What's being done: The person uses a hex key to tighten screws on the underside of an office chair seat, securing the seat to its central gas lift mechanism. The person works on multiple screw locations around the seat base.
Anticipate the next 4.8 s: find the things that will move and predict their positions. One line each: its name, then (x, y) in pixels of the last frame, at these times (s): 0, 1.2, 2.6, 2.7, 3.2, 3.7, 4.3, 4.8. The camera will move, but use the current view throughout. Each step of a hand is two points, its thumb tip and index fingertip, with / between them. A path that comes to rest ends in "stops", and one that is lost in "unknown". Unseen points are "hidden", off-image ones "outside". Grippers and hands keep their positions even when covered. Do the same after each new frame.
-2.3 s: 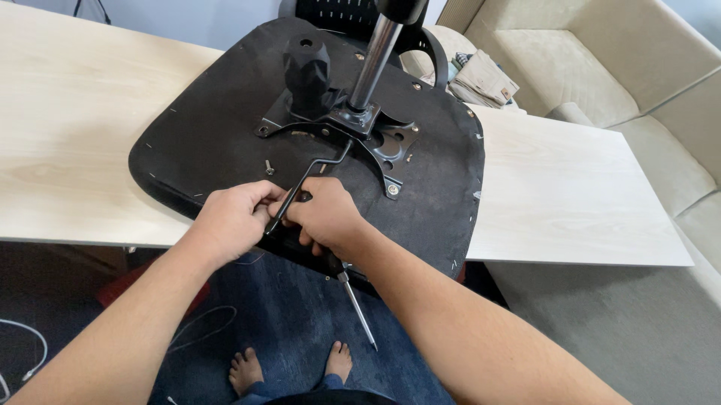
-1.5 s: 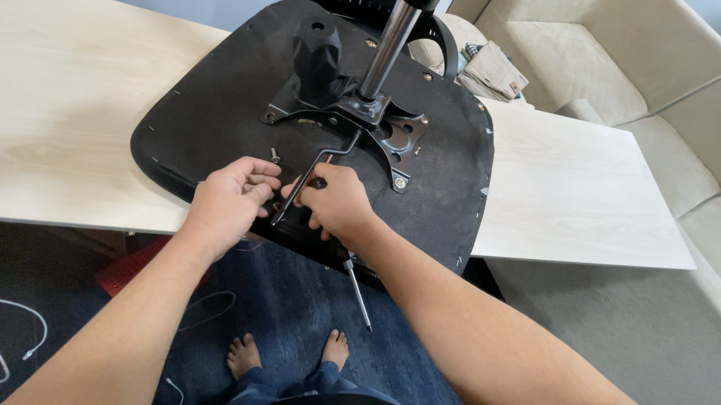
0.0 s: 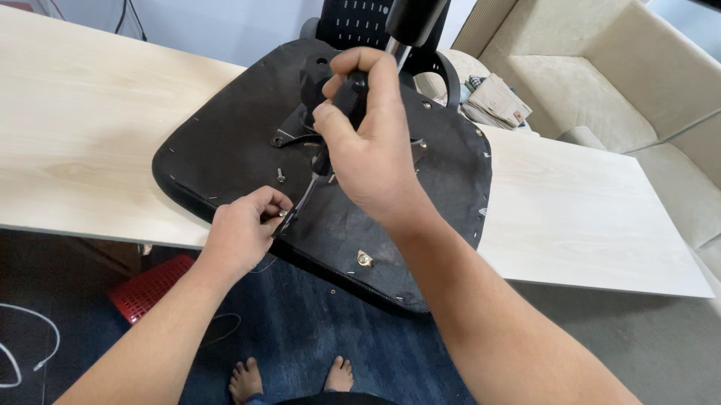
black-handled screwdriver: (323, 161) (287, 166) (248, 179) (247, 179) (226, 184) (280, 144) (291, 159) (287, 160)
left hand: (280, 219)/(285, 207) (292, 221)/(290, 223) (294, 226)/(293, 217) (294, 226)/(294, 218) (294, 225)/(294, 220) (292, 219)/(291, 214) (295, 223)/(284, 217) (298, 226)/(287, 217)
right hand: (320, 109)/(336, 68) (269, 145)/(259, 90) (255, 150)/(201, 133) (241, 157)/(189, 139) (218, 146)/(162, 150) (282, 111)/(257, 84) (278, 143)/(274, 100) (279, 141)/(263, 94)

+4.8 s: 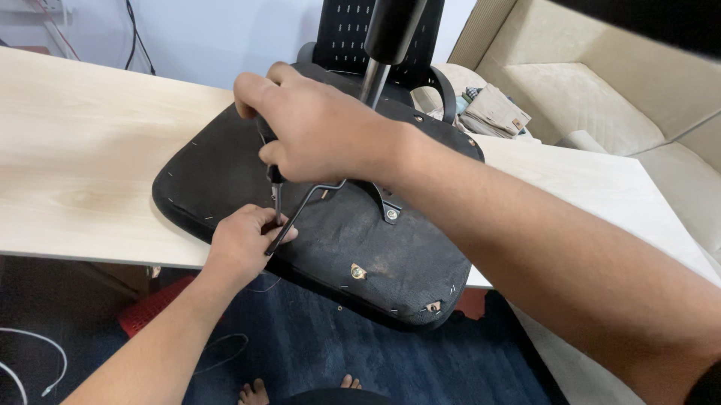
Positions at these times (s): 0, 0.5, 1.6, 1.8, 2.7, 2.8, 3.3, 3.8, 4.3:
black-handled screwdriver: (274, 169) (295, 170) (298, 177) (294, 172) (271, 199) (272, 198) (260, 179) (230, 169) (246, 160)
left hand: (295, 234)/(284, 226) (274, 226)/(272, 209) (282, 230)/(282, 220) (286, 231)/(281, 225) (285, 227)/(280, 215) (284, 228)/(277, 216) (282, 229)/(278, 217) (282, 231)/(281, 218) (282, 234)/(281, 224)
right hand: (265, 151)/(247, 108) (283, 158)/(308, 135) (298, 161)/(302, 127) (290, 155)/(292, 131) (254, 161)/(222, 126) (280, 175)/(227, 119) (362, 122)/(325, 106) (377, 108)/(365, 101) (246, 131)/(227, 123)

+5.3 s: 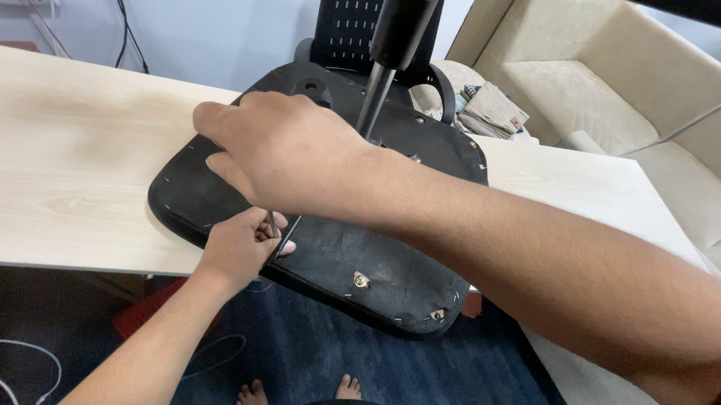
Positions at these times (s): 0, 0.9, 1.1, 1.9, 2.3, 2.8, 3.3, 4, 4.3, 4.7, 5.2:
black-handled screwdriver: (272, 217) (264, 169) (255, 186) (265, 172) (266, 183) (272, 223) (267, 178) (232, 81) (280, 74) (282, 175) (293, 178)
left hand: (290, 245)/(282, 228) (282, 241)/(284, 232) (280, 240)/(284, 236) (277, 243)/(281, 235) (276, 243)/(283, 230) (271, 238)/(276, 226) (276, 233)/(280, 228) (284, 239)/(282, 231) (278, 231)/(281, 228) (281, 235)/(279, 230) (280, 238)/(279, 234)
right hand: (216, 162)/(219, 128) (250, 148)/(223, 113) (223, 164)/(222, 131) (251, 151)/(227, 108) (238, 161)/(244, 109) (245, 180)/(205, 131) (233, 105)/outside (212, 68)/outside (262, 71)/outside (269, 150)/(283, 89) (283, 143)/(293, 96)

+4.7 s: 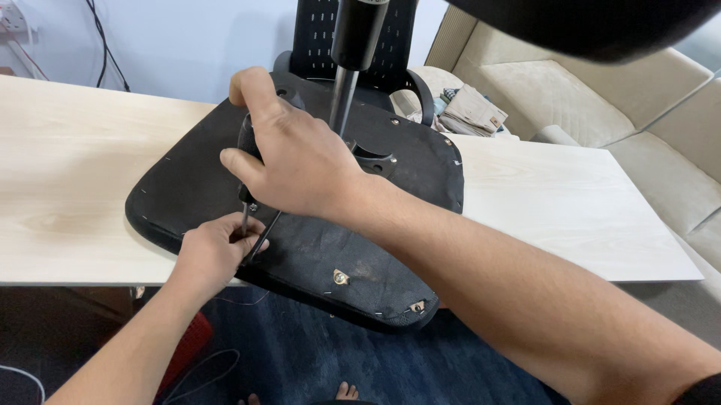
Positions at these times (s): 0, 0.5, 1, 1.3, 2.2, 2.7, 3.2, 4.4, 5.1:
black-handled screwdriver: (248, 178) (260, 180) (259, 184) (260, 184) (261, 190) (249, 212) (245, 229) (257, 193) (258, 188)
right hand: (234, 154)/(243, 96) (249, 148)/(255, 102) (245, 155)/(250, 113) (252, 154)/(256, 115) (250, 167)/(256, 124) (245, 180)/(222, 145) (210, 178)/(205, 143) (252, 161)/(234, 130) (240, 162)/(247, 147)

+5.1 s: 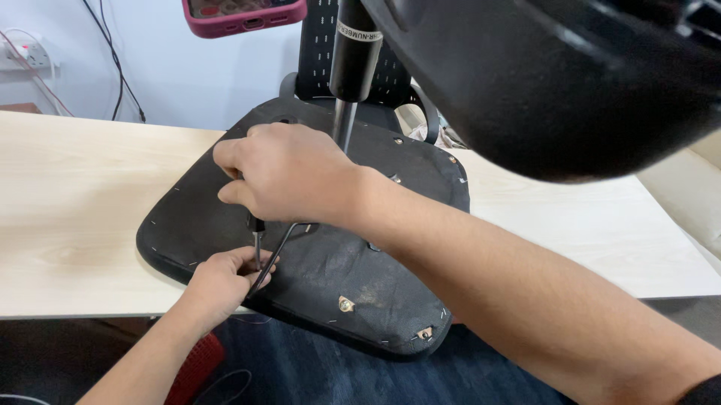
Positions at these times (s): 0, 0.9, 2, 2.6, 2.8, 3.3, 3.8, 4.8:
black-handled screwdriver: (256, 219) (251, 235) (231, 228) (250, 212) (241, 221) (242, 246) (239, 247) (235, 241)
right hand: (237, 195)/(245, 180) (222, 199)/(218, 170) (193, 202)/(191, 159) (230, 187)/(241, 162) (233, 193)/(213, 170) (218, 202)/(192, 170) (208, 212)/(194, 177) (195, 205)/(180, 165)

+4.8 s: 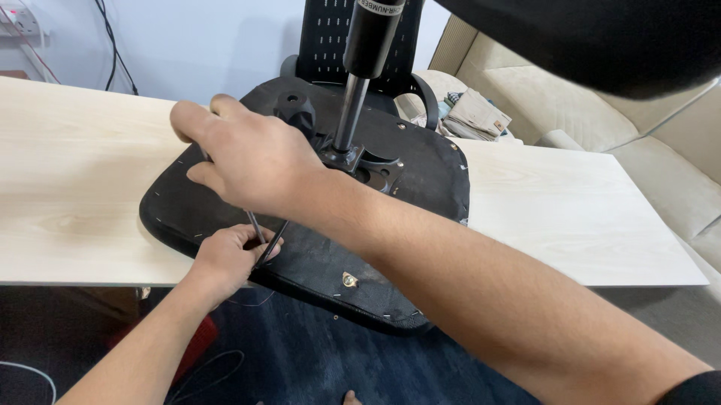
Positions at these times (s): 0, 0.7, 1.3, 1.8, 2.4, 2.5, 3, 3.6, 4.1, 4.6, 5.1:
black-handled screwdriver: (249, 214) (253, 218) (257, 221) (260, 229) (253, 216) (255, 211) (270, 182) (281, 177) (264, 216) (268, 190) (266, 225)
right hand: (210, 175)/(196, 132) (230, 184)/(185, 147) (219, 183)/(208, 145) (222, 178)/(198, 134) (221, 177)/(192, 127) (221, 173)/(210, 127) (258, 156)/(261, 122) (279, 150)/(259, 113) (238, 171)/(206, 130) (258, 168)/(263, 132) (230, 177)/(224, 134)

